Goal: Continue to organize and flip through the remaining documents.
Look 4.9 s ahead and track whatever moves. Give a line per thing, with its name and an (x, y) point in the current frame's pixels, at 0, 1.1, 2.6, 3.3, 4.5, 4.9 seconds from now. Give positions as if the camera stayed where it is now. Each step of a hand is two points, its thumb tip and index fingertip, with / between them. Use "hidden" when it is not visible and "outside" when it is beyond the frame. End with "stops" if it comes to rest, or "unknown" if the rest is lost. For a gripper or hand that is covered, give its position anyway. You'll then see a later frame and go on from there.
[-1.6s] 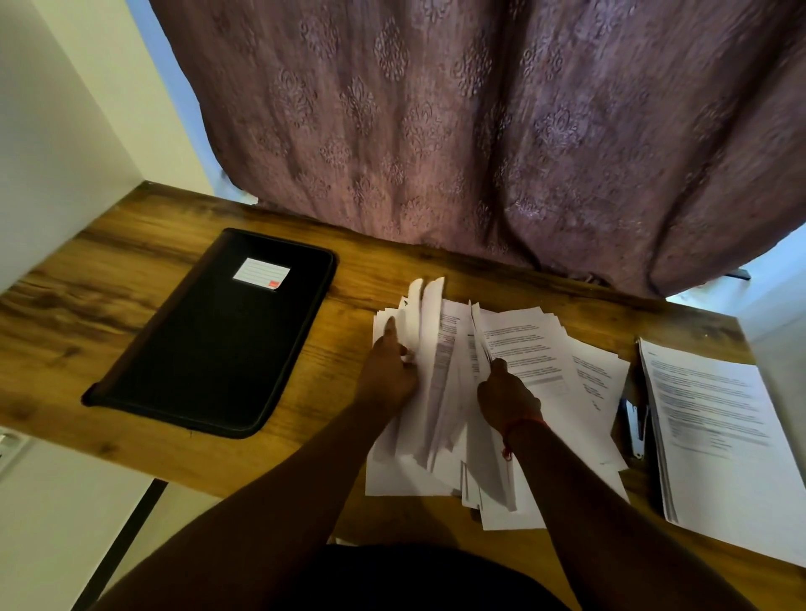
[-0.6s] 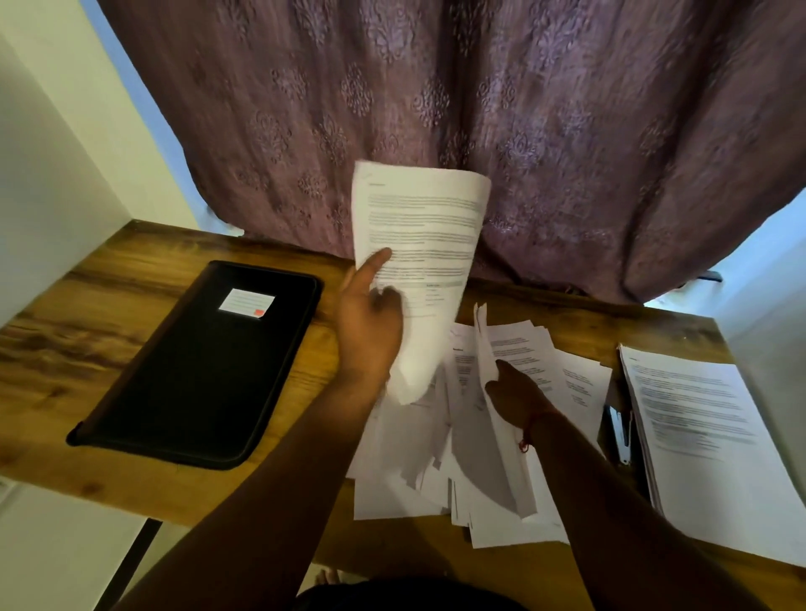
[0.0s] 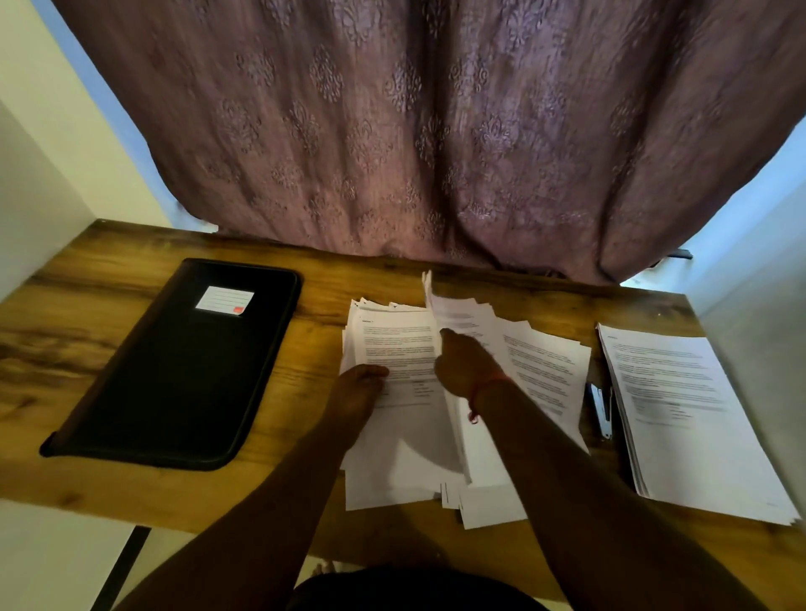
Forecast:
set of printed sheets: (451, 384) (425, 329) (437, 314) (436, 304) (446, 306) (445, 310)
left hand: (384, 375)/(389, 369) (367, 308)/(367, 285) (382, 243)/(377, 234) (397, 283)/(398, 275) (382, 243)/(385, 211) (379, 246)/(390, 230)
right hand: (435, 360)/(434, 348) (473, 319)/(475, 307) (499, 256)/(495, 240) (471, 303)/(476, 292) (520, 259)/(526, 233) (522, 257)/(513, 241)

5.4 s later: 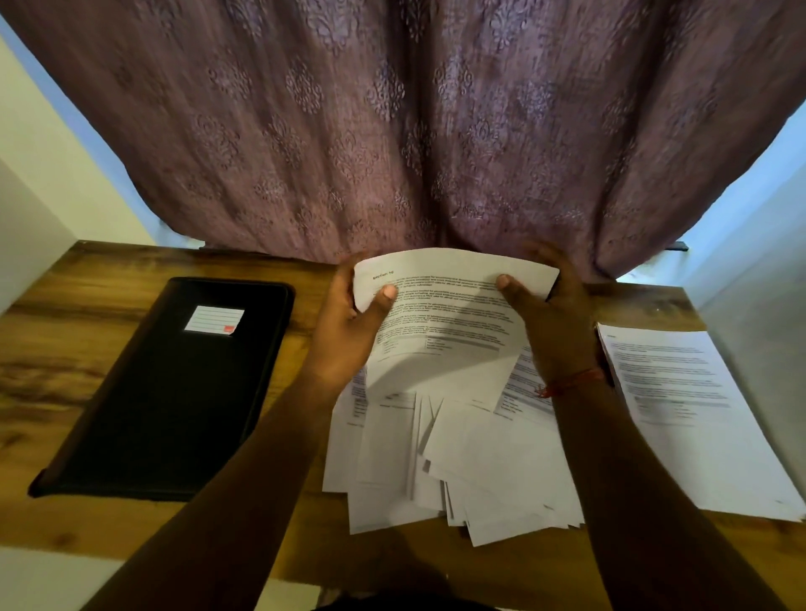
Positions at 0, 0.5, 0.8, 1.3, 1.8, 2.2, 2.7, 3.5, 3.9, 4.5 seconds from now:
set of printed sheets: (446, 325) (428, 319) (427, 313) (430, 313) (429, 310) (431, 313) (427, 310) stops
left hand: (396, 293)/(390, 269) (387, 315)/(382, 301) (388, 311)/(380, 298) (399, 321)/(389, 308) (385, 243)/(391, 223) (388, 252)/(394, 244) (388, 291)/(389, 283) (394, 301)/(394, 293) (393, 300)/(391, 294) (397, 308)/(389, 296)
right hand: (491, 285)/(506, 260) (461, 325)/(471, 318) (460, 324)/(470, 314) (461, 332)/(469, 321) (484, 246)/(484, 229) (475, 255)/(465, 239) (460, 312)/(470, 295) (468, 310)/(479, 296) (461, 312)/(471, 301) (456, 318)/(464, 310)

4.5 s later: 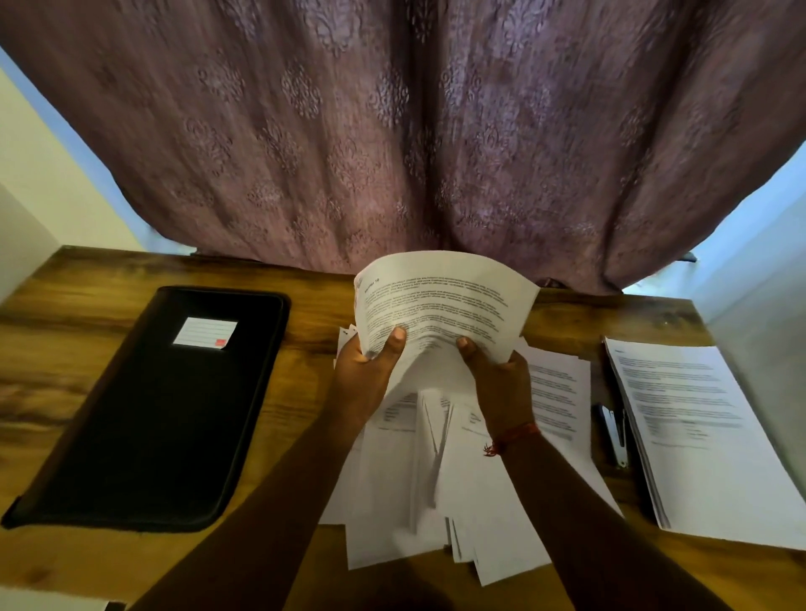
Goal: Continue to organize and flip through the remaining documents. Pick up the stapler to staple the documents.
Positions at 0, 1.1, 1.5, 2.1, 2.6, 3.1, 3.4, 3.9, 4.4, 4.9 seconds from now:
small metal stapler: (613, 436) (613, 436) (613, 421) (614, 403) (613, 326) (484, 286) (475, 272) (455, 276) stops
set of printed sheets: (436, 324) (446, 370) (477, 398) (492, 407) (488, 407) (459, 410) (446, 414) stops
left hand: (400, 328)/(392, 314) (410, 345)/(414, 327) (440, 361)/(442, 342) (449, 375)/(447, 354) (452, 373)/(451, 356) (433, 366)/(433, 348) (416, 362)/(421, 343) (419, 365)/(424, 343) (422, 370)/(429, 347) (424, 365)/(427, 337)
right hand: (463, 337)/(471, 329) (486, 355)/(484, 339) (593, 380)/(596, 378) (596, 393)/(602, 391) (610, 282)/(580, 313) (467, 306)/(459, 274) (462, 293)/(455, 260) (447, 296)/(434, 269) (456, 297)/(439, 277) (456, 297)/(438, 282)

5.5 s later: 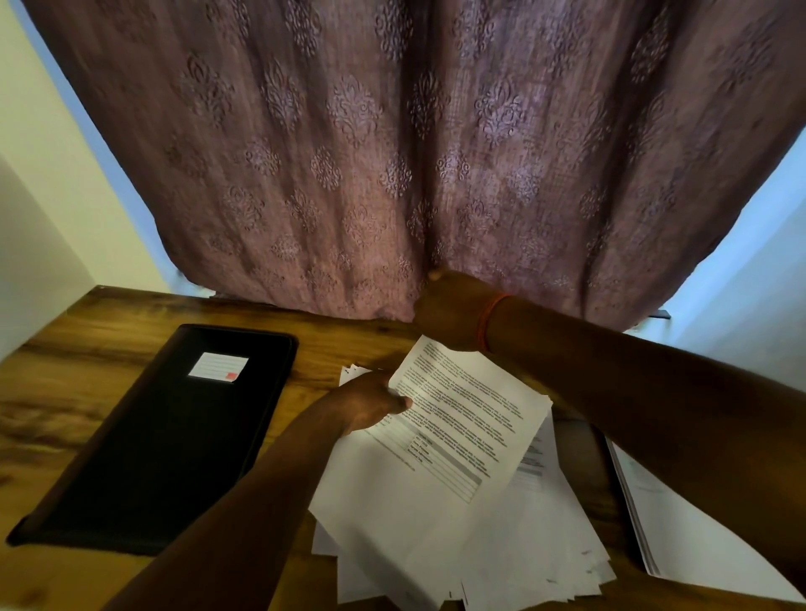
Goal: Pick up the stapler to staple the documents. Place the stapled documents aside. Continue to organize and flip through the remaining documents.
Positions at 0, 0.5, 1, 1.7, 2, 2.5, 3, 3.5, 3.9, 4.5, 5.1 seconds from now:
small metal stapler: (469, 315) (491, 310) hidden hidden hidden (517, 450) (517, 450) (517, 450) (470, 442) (569, 428) (579, 447)
set of printed sheets: (431, 454) (413, 448) (400, 432) (485, 440) (584, 446) (680, 479) (667, 478) (685, 481) stops
left hand: (413, 404)/(416, 383) (392, 399)/(396, 385) (368, 399)/(368, 387) (450, 398)/(457, 392) (539, 421)/(544, 416) (634, 453)/(634, 440) (624, 457)/(619, 443) (487, 418)/(483, 415) (425, 478)/(430, 452) (431, 469)/(433, 451) (433, 468)/(429, 464)
right hand: (431, 323)/(434, 322) (479, 325)/(481, 319) (454, 443)/(460, 437) (538, 413)/(541, 391) (652, 431)/(645, 421) (735, 468)/(731, 453) (719, 485)/(726, 460) (522, 446)/(525, 421) (468, 444)/(477, 433) (566, 427)/(585, 420) (452, 481)/(474, 447)

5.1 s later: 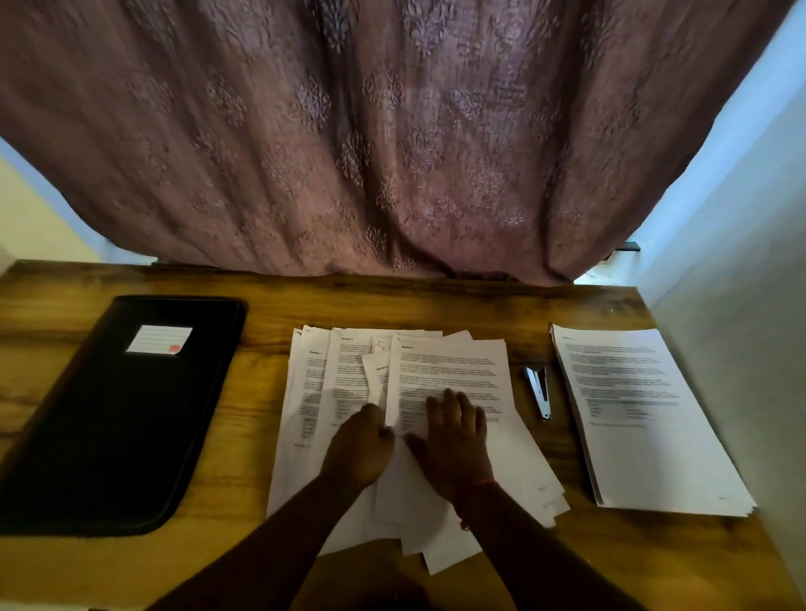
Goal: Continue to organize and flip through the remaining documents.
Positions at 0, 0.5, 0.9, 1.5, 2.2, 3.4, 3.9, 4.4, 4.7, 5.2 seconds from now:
bunch of loose printed sheets: (451, 428) (458, 429) (432, 439) (459, 430) (452, 432) (461, 439) (461, 438) (460, 439) (465, 435) (456, 436)
left hand: (389, 424)/(385, 421) (409, 428)/(410, 423) (414, 416)/(411, 404) (408, 430)/(413, 409) (392, 404)/(382, 392) (398, 402)/(405, 394) (402, 390)/(405, 401) (375, 389)/(380, 389) (368, 386)/(374, 383) (406, 407)/(397, 384)
right hand: (409, 434)/(433, 399) (408, 401)/(415, 392) (413, 390)/(426, 379) (409, 401)/(418, 388) (431, 407)/(442, 381) (446, 380)/(451, 370) (429, 384)/(418, 378) (385, 416)/(411, 378) (403, 412)/(419, 368) (413, 405)/(435, 367)

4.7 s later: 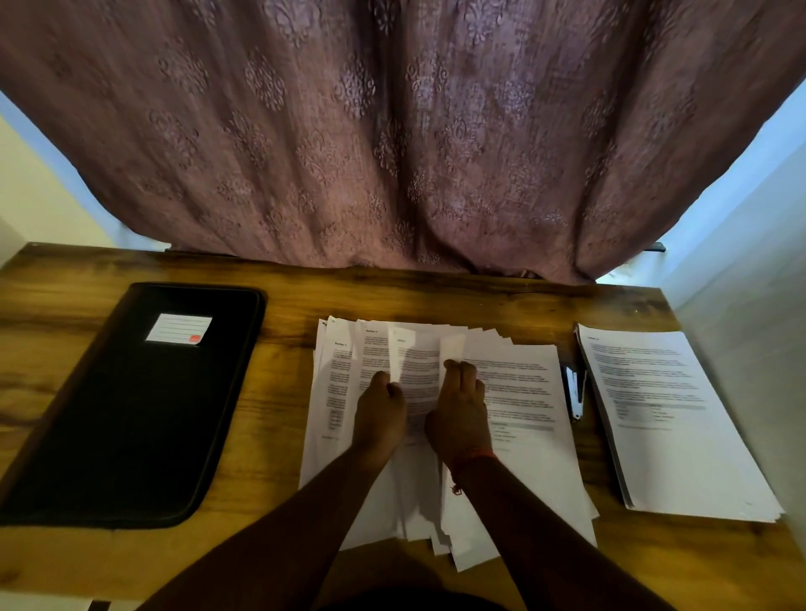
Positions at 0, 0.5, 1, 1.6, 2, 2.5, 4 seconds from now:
bunch of loose printed sheets: (494, 435) (484, 435) (479, 435) (473, 430) (454, 430) (420, 398) (374, 360)
left hand: (396, 382)/(400, 379) (434, 404)/(424, 381) (440, 406)/(405, 380) (439, 415)/(414, 383) (428, 405)/(410, 361) (402, 344)/(402, 352) (362, 335)/(362, 319)
right hand: (431, 409)/(447, 366) (440, 403)/(463, 365) (441, 401)/(466, 369) (449, 407)/(478, 377) (446, 408)/(477, 375) (451, 393)/(466, 355) (367, 325)/(379, 294)

